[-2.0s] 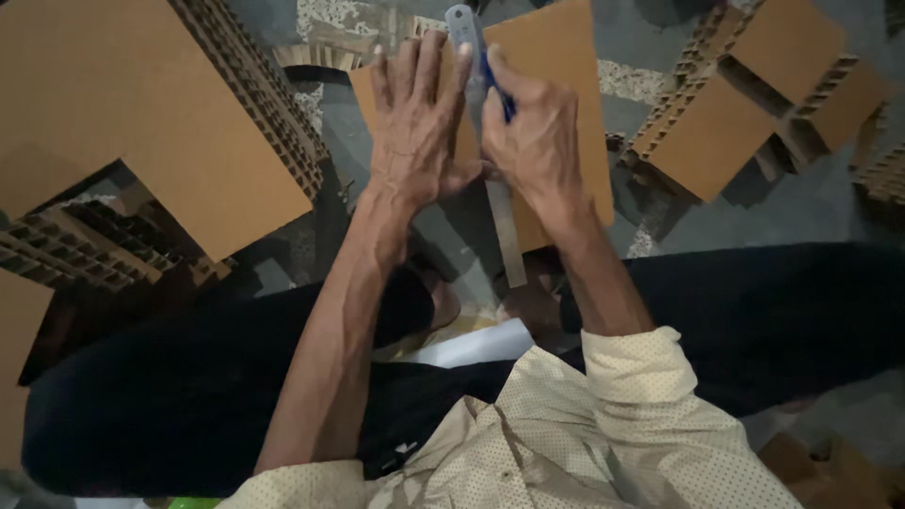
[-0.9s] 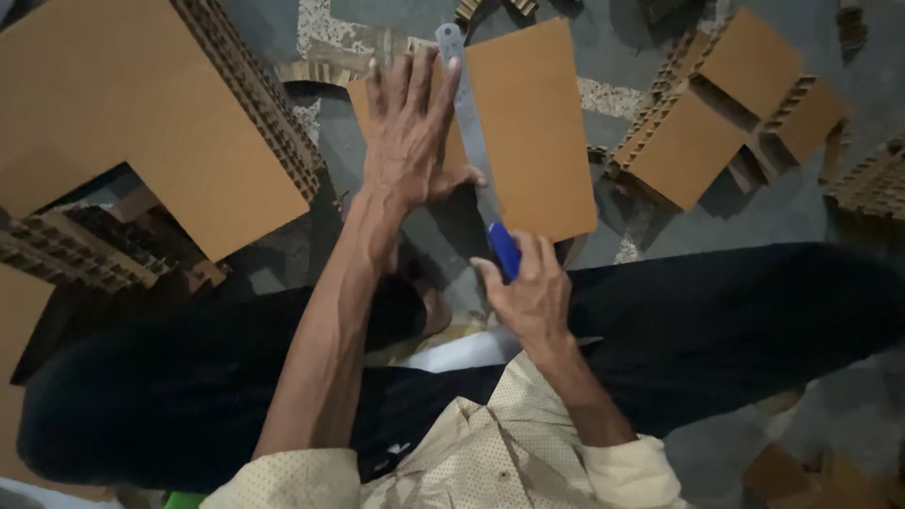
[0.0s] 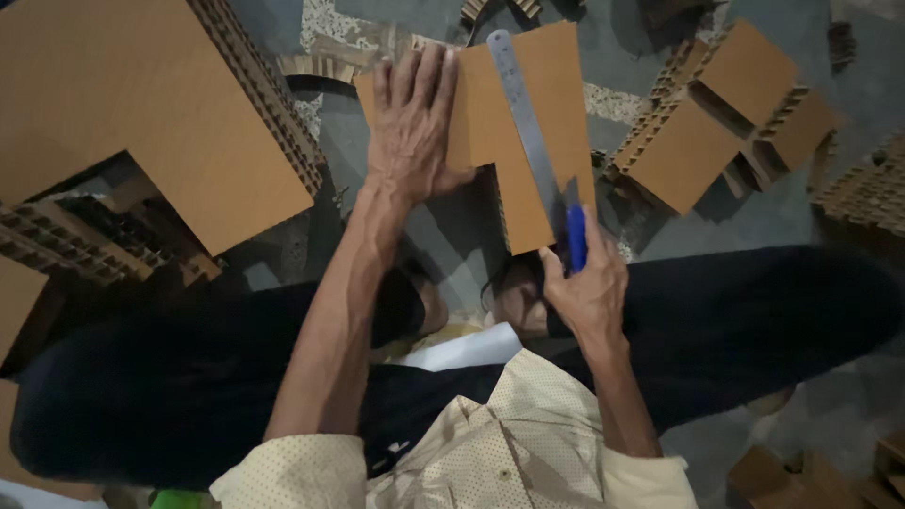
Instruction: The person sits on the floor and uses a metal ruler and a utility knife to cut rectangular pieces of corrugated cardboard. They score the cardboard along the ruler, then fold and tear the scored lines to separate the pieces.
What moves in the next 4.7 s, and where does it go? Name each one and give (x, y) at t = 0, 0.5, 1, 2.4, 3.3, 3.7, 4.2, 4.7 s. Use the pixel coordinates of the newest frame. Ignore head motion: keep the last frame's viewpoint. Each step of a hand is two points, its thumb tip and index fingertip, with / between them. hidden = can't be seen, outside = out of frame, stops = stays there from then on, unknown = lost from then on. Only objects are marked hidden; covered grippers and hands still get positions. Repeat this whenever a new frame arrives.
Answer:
blue utility knife: (575, 235) (508, 141) (492, 103) (549, 226) (580, 224) (576, 225) (583, 233) (544, 156)
metal ruler: (530, 141) (499, 95) (499, 95) (499, 95) (551, 127) (551, 124) (553, 125) (546, 68)
L-shaped honeycomb cardboard piece: (495, 120) (486, 122) (478, 126) (495, 101) (509, 104) stops
left hand: (454, 160)/(446, 49) (467, 176)/(469, 73) (467, 174)/(470, 79) (464, 150)/(464, 77) (466, 165)/(474, 80) (466, 167)/(478, 79) stops
right hand: (553, 250)/(590, 201) (506, 150)/(520, 112) (492, 109)/(493, 74) (542, 250)/(551, 218) (558, 224)/(581, 228) (555, 224)/(580, 224) (559, 232)/(589, 221) (542, 166)/(551, 127)

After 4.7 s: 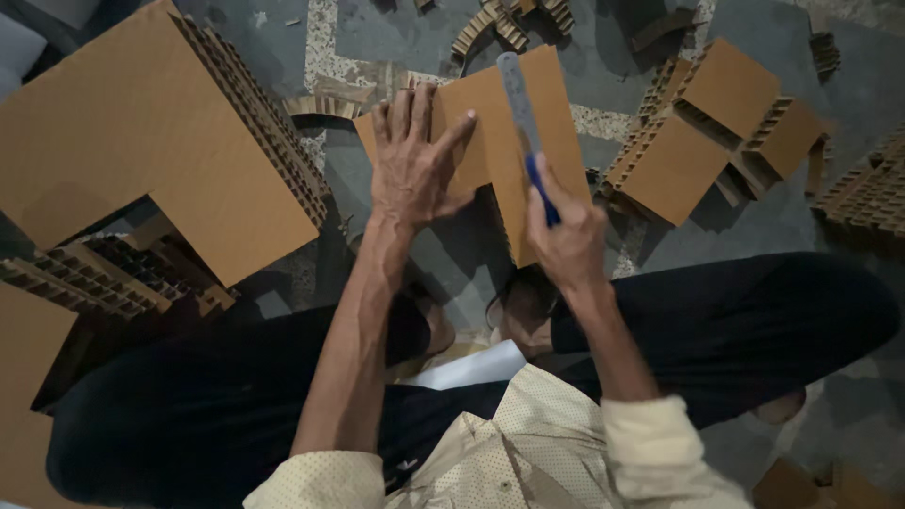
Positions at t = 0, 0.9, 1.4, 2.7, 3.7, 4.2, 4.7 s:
blue utility knife: (539, 181) (506, 134) (556, 304) (561, 217) (482, 132) (500, 197) (546, 250)
L-shaped honeycomb cardboard piece: (501, 136) (483, 146) (502, 142) (480, 149) (451, 157) (461, 153) (466, 158)
left hand: (465, 200)/(470, 115) (469, 201)/(472, 119) (464, 197)/(471, 118) (461, 277)/(474, 206) (507, 310)/(472, 208) (494, 300)/(473, 205) (490, 310)/(471, 212)
right hand: (538, 191)/(544, 154) (509, 140)/(500, 111) (561, 319)/(557, 285) (558, 233)/(572, 195) (475, 132)/(480, 117) (499, 198)/(494, 182) (548, 258)/(548, 230)

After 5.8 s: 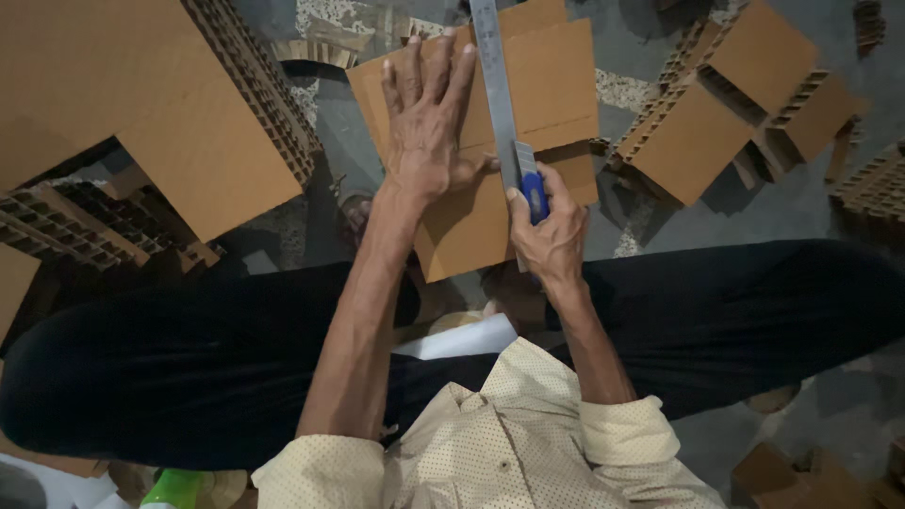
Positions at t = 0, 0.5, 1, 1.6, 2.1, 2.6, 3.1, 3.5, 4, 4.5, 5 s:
blue utility knife: (533, 194) (531, 195) (531, 193) (532, 192) (532, 192) (519, 108) (514, 87) (542, 211) (570, 210) (537, 136) (516, 98)
metal ruler: (501, 120) (500, 118) (499, 120) (501, 122) (497, 120) (498, 128) (500, 125) (504, 127) (526, 115) (552, 77) (552, 77)
L-shaped honeycomb cardboard piece: (478, 120) (477, 118) (477, 120) (479, 122) (528, 95) (543, 71) (539, 49) (533, 89) (483, 106) (468, 112) (466, 116)
left hand: (495, 164)/(464, 46) (496, 165)/(466, 46) (492, 168)/(485, 58) (491, 167)/(485, 56) (478, 149)/(479, 61) (479, 134)/(483, 57) (469, 136)/(488, 49) (483, 137)/(482, 42) (493, 211)/(482, 128) (494, 278)/(479, 163) (499, 280)/(480, 162)
right hand: (514, 191)/(529, 167) (512, 191)/(529, 168) (511, 191)/(526, 167) (512, 189)/(527, 164) (518, 194)/(537, 149) (515, 106)/(522, 67) (515, 84)/(509, 53) (538, 217)/(539, 186) (546, 206)/(560, 182) (534, 140)/(542, 104) (515, 101)/(516, 65)

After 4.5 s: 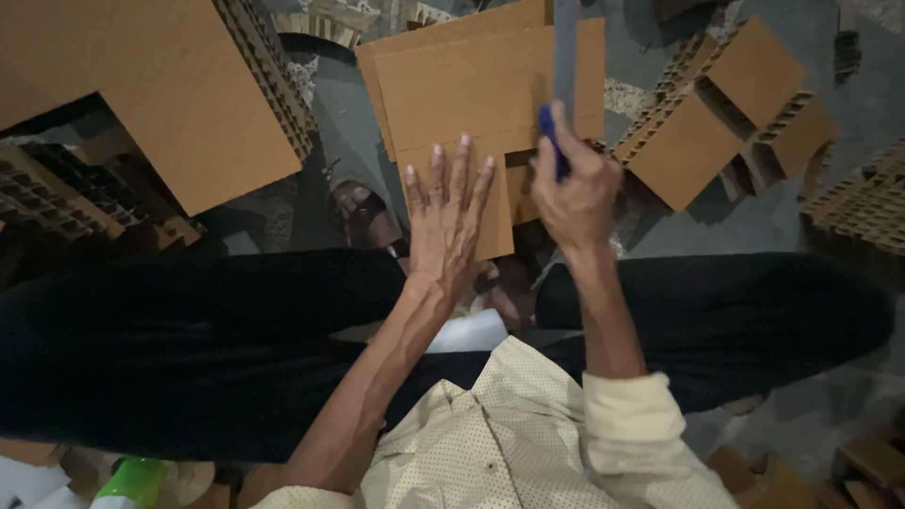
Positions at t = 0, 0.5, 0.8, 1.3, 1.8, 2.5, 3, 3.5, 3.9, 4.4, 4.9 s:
blue utility knife: (552, 139) (528, 99) (525, 99) (527, 92) (533, 168) (560, 215) (539, 261) (541, 251) (542, 231) (553, 222) (550, 205)
L-shaped honeycomb cardboard piece: (481, 110) (479, 114) (479, 116) (477, 110) (480, 105) (488, 99) (495, 102) (504, 104) (501, 103) (498, 102) (460, 166)
left hand: (493, 277)/(489, 162) (498, 279)/(490, 161) (500, 280)/(490, 161) (502, 277)/(492, 158) (502, 276)/(491, 157) (501, 270)/(489, 156) (499, 267)/(492, 154) (513, 144)/(475, 25) (510, 143)/(462, 17) (503, 132)/(449, 40) (452, 114)/(396, 91)
right hand: (549, 142)/(558, 108) (532, 103)/(537, 68) (532, 102)/(535, 66) (536, 95)/(536, 58) (542, 174)/(541, 136) (555, 215)/(562, 186) (520, 265)/(532, 231) (523, 245)/(516, 242) (524, 255)/(536, 231) (540, 239)/(546, 222) (547, 233)/(554, 216)

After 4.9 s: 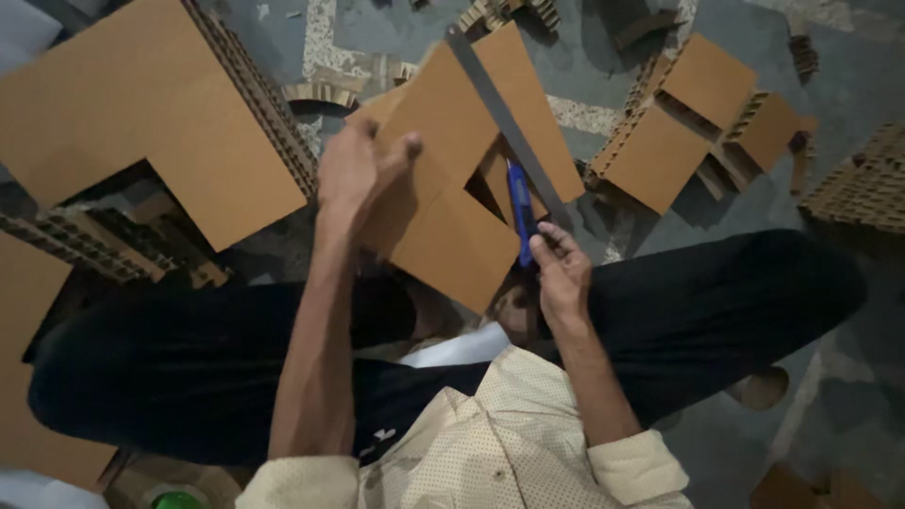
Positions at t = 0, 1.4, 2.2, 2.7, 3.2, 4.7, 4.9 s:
L-shaped honeycomb cardboard piece: (436, 184) (480, 270) (477, 300) (523, 311) (524, 310) (495, 337) (495, 357)
brown cardboard facing strip: hidden hidden hidden hidden (531, 329) (527, 317) (540, 258)
left hand: (420, 139)/(375, 130) (445, 289)/(432, 274) (455, 306)/(395, 242) (497, 406)/(487, 378) (507, 416)/(506, 369) (482, 413)/(484, 352) (499, 432)/(496, 370)
right hand: (536, 243)/(541, 228) (531, 243)/(527, 228) (527, 275)/(521, 247) (476, 364)/(471, 333) (508, 330)/(506, 324) (546, 332)/(527, 296) (551, 304)/(528, 290)

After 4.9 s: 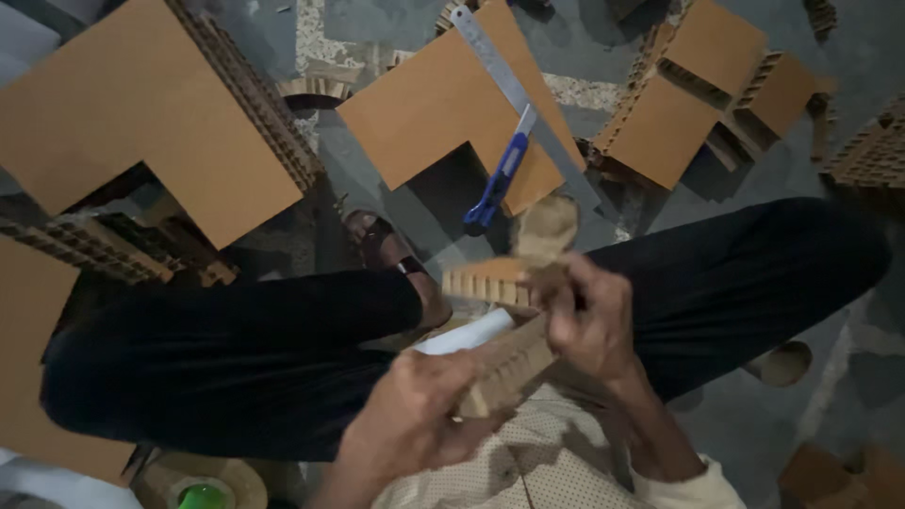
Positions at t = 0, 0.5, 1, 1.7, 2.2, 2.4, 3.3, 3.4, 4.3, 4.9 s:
L-shaped honeycomb cardboard piece: (502, 339) (492, 316) (480, 324) (435, 312) (421, 294) (393, 293) (410, 264) (423, 253) (419, 248) (394, 238)
brown cardboard facing strip: (546, 238) (393, 36) hidden hidden hidden hidden hidden hidden hidden hidden
curled honeycomb core strip: hidden hidden (540, 302) (543, 290) (552, 259) (548, 260) (539, 241) (545, 228) (544, 238) (592, 195)
left hand: (506, 413)/(501, 350) (449, 384)/(451, 316) (407, 404)/(403, 312) (493, 381)/(492, 351) (487, 370)/(487, 355) (459, 357)/(454, 329) (480, 334)/(479, 313) (485, 326)/(477, 297) (475, 293)/(465, 264) (461, 295)/(450, 265)
right hand: (560, 285)/(536, 271) (589, 262)/(606, 229) (555, 317)/(555, 285) (536, 299)/(526, 284) (556, 252)/(539, 256) (559, 298)/(556, 246) (523, 279)/(522, 259) (520, 261)/(521, 241) (514, 273)/(522, 269) (572, 219)/(573, 211)

